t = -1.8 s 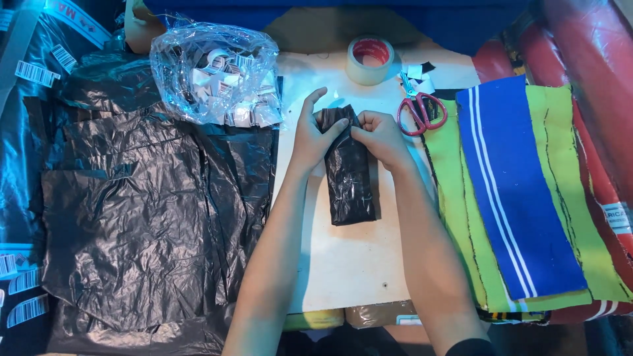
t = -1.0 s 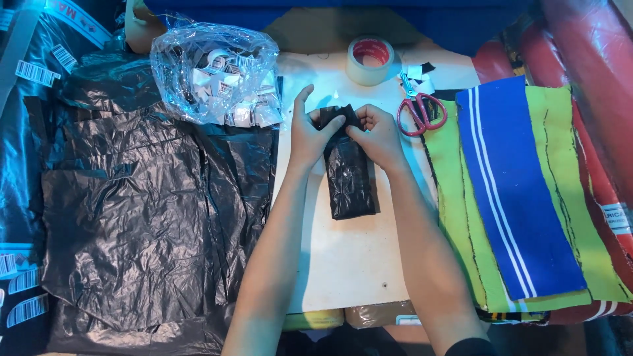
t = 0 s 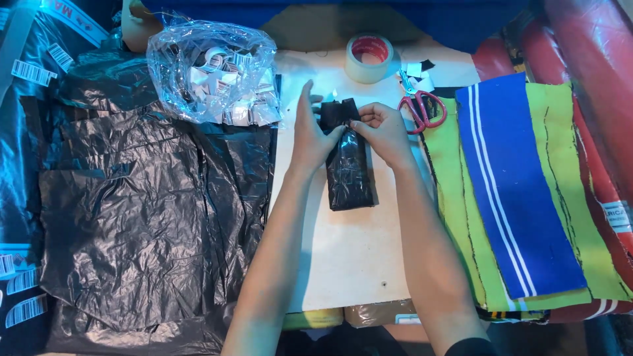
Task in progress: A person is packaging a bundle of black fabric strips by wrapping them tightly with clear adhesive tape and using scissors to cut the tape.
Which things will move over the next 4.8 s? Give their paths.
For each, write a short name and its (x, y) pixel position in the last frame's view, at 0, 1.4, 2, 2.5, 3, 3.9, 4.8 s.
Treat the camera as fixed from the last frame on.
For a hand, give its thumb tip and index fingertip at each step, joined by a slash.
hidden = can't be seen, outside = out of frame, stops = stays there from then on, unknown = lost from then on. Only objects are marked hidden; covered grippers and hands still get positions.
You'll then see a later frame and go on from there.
left hand: (344, 127)/(310, 78) (343, 112)/(342, 121) (346, 112)/(344, 124) (326, 116)/(313, 103) (329, 123)/(320, 100) (326, 124)/(303, 93) (335, 112)/(329, 93)
right hand: (354, 121)/(356, 113) (362, 105)/(359, 96) (383, 92)/(372, 85) (366, 103)/(362, 94) (350, 114)/(340, 102) stops

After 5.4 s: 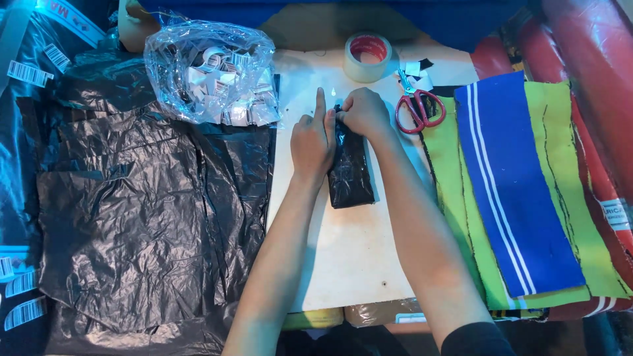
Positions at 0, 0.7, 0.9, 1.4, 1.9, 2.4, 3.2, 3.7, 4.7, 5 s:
black plastic-wrapped bundle: (350, 160) (351, 160) (349, 162) (347, 157) (339, 149) (341, 148) (342, 147) (336, 142) (342, 137) (332, 133)
left hand: (331, 113)/(321, 90) (342, 122)/(330, 92) (345, 122)/(349, 121) (336, 122)/(342, 107) (309, 106)/(316, 104) (328, 115)/(325, 108) (341, 121)/(333, 97) (333, 116)/(320, 90) (326, 108)/(332, 109) (326, 111)/(327, 111)
right hand: (341, 116)/(341, 112) (349, 111)/(349, 100) (345, 115)/(346, 104) (348, 108)/(346, 103) (340, 122)/(329, 117) (344, 109)/(343, 94) (354, 113)/(349, 103) (337, 116)/(339, 104) (356, 104)/(348, 97) (342, 114)/(343, 90)

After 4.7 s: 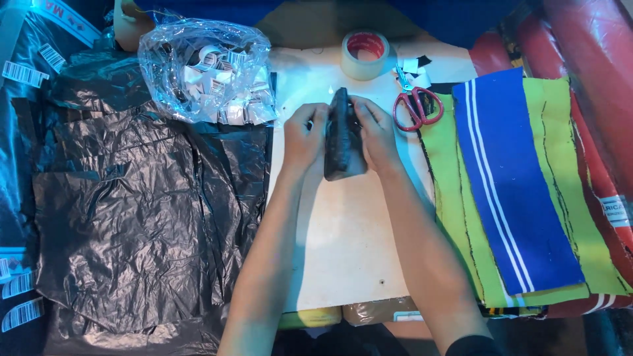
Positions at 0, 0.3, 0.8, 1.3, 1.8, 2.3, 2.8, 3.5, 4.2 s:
black plastic-wrapped bundle: (340, 134) (330, 131) (340, 136) (341, 141) (344, 148) (343, 155) stops
left hand: (324, 106)/(330, 107) (324, 109)/(325, 109) (325, 103)/(331, 103) (320, 103)/(311, 91) (313, 103)/(309, 96) (334, 126)/(330, 120) (335, 126)/(331, 122) (336, 126)/(332, 122) (295, 98)/(312, 100)
right hand: (354, 101)/(346, 95) (339, 112)/(340, 88) (346, 108)/(344, 98) (342, 111)/(341, 106) (338, 115)/(341, 111) (336, 125)/(349, 116) (340, 174)/(338, 145) (337, 194)/(338, 150) (306, 156)/(310, 122)

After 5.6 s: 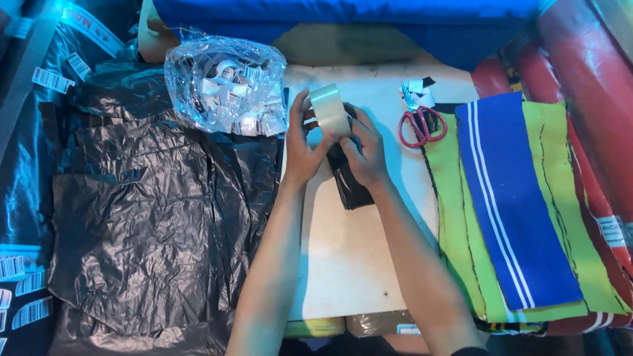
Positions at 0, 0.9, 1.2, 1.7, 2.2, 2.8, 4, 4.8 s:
clear tape roll with red core: (330, 112) (345, 101) (350, 99) (355, 99) (356, 97) (352, 95) (361, 107) (363, 110)
left hand: (334, 132)/(303, 89) (354, 129)/(319, 73) (362, 131)/(336, 73) (366, 133)/(338, 77) (370, 133)/(345, 79) (366, 126)/(331, 72) (336, 114)/(336, 105) (343, 115)/(342, 92)
right hand: (343, 132)/(330, 126) (363, 127)/(353, 106) (369, 118)/(355, 106) (368, 117)/(361, 102) (366, 118)/(361, 107) (375, 111)/(362, 102) (352, 122)/(360, 108) (355, 119)/(361, 98)

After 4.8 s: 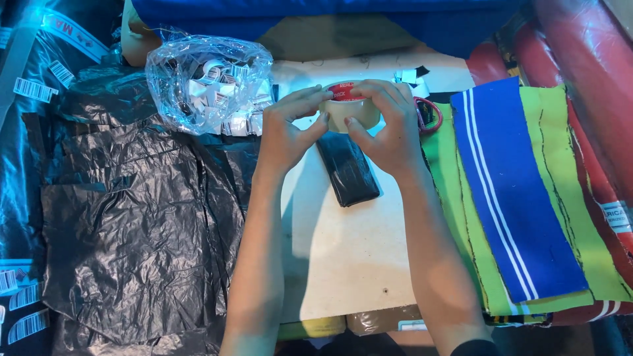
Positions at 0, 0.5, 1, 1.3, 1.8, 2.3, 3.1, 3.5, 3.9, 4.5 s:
clear tape roll with red core: (351, 106) (356, 104) (359, 99) (359, 98) (359, 90) (356, 91) (354, 97) stops
left hand: (331, 111)/(329, 88) (333, 112)/(331, 89) (333, 106)/(333, 80) (337, 106)/(327, 88) (324, 97)/(327, 85) (332, 100)/(326, 84) stops
right hand: (345, 115)/(350, 93) (349, 115)/(355, 92) (352, 112)/(361, 91) (354, 114)/(363, 93) (351, 110)/(362, 89) (348, 110)/(359, 90) (345, 109)/(359, 94) (346, 110)/(361, 92) (343, 111)/(358, 92) (340, 111)/(356, 94)

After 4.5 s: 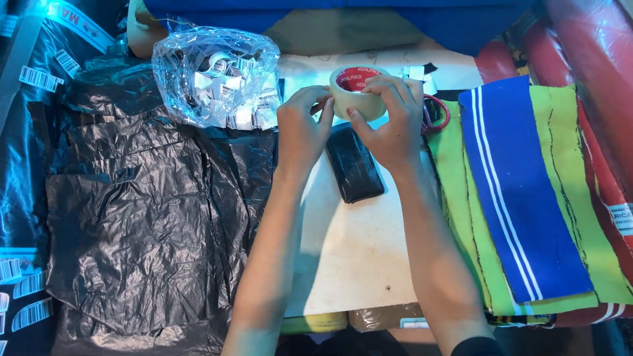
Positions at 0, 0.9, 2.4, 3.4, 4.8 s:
right hand: (346, 107)/(363, 90) (346, 108)/(362, 93) (356, 106)/(372, 96) stops

